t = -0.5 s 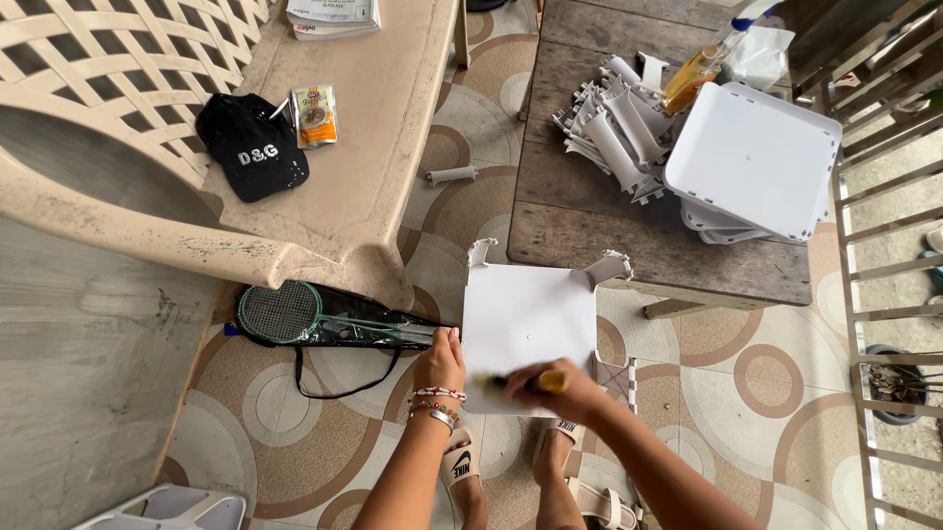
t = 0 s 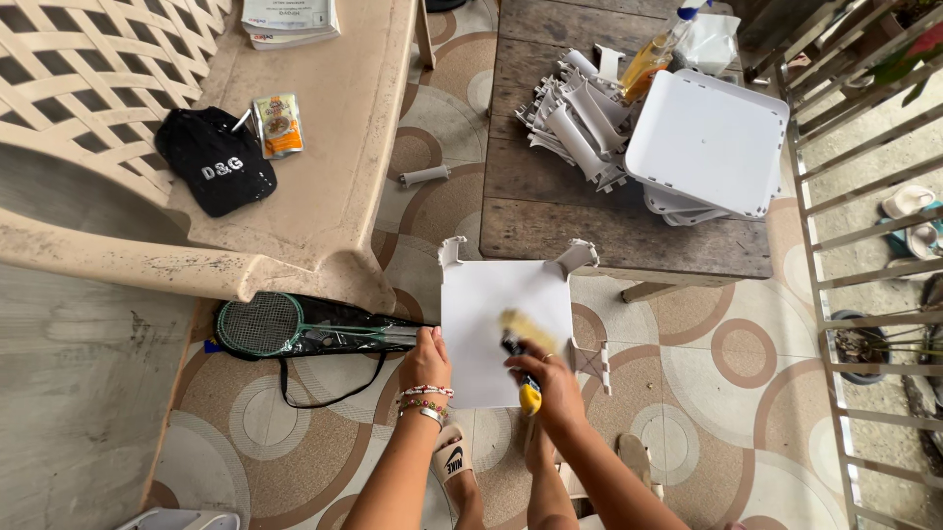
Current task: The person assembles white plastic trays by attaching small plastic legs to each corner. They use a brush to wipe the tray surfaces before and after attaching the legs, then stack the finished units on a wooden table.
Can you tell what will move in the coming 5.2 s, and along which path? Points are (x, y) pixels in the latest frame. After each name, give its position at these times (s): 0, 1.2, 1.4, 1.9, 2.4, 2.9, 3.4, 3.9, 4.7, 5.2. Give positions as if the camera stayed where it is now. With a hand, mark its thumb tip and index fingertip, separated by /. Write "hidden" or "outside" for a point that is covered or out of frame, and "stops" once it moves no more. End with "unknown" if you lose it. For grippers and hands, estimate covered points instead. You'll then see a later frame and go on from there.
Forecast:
paintbrush with yellow-tipped handle: (523, 355) (605, 376) (728, 294) (608, 223) stops
white plastic tray leg: (576, 258) (576, 258) (576, 258) (576, 258) (576, 258) (598, 280) (555, 213) (550, 162) (559, 164) (559, 164)
white plastic tray leg: (451, 252) (451, 252) (451, 252) (451, 252) (451, 252) (451, 252) (451, 252) (451, 252) (467, 221) (574, 124)
left hand: (441, 332)/(435, 340) (443, 331)/(425, 321) (472, 324)/(450, 300) (544, 312)/(540, 281) (535, 326)/(554, 287) (528, 321)/(553, 288) (513, 341)/(509, 297) (489, 341)/(480, 306) (482, 340)/(486, 301) (477, 340)/(485, 301)
right hand: (517, 384)/(511, 374) (617, 367)/(606, 353) (753, 296)/(736, 292) (639, 224)/(617, 233) (576, 226)/(582, 258) (575, 274)/(569, 281) (542, 214)/(536, 214) (549, 171)/(553, 153) (459, 252)/(457, 254) (571, 148)/(581, 115)

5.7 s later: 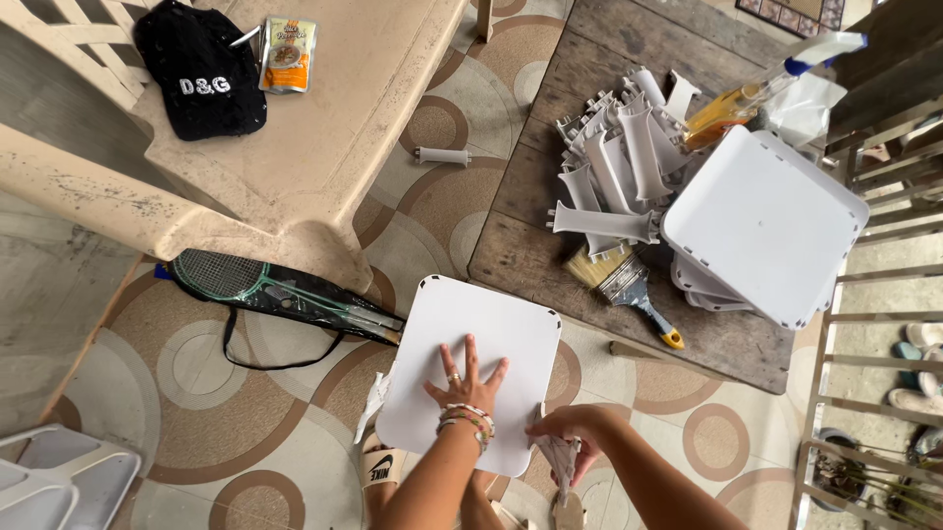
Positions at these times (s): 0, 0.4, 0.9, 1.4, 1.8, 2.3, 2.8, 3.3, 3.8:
white plastic tray leg: (601, 224) (601, 224) (601, 224) (579, 183) hidden hidden hidden hidden hidden
white plastic tray leg: (560, 459) (563, 471) (624, 211) hidden hidden hidden hidden hidden hidden
white plastic tray leg: (371, 405) (371, 405) (371, 405) (371, 405) (371, 405) (371, 405) (371, 405) (387, 400) (397, 395)
pile of white plastic legs: (619, 159) (619, 159) (619, 159) (620, 152) (631, 119) (641, 123) (632, 136) stops
left hand: (466, 405)/(499, 357) (476, 404)/(510, 359) (467, 405)/(508, 360) (499, 400)/(502, 366) (502, 395)/(499, 359) (501, 409)/(505, 367) (451, 430)/(434, 397) (444, 436)/(376, 394) (440, 443)/(382, 400)
right hand: (531, 425)/(550, 445) (537, 444)/(534, 453) (609, 250)/(621, 216) (568, 226)/(571, 168) (588, 175)/(599, 116) (579, 194)/(591, 143) (431, 302)/(448, 311) (389, 383)/(395, 389) (394, 382)/(403, 388)

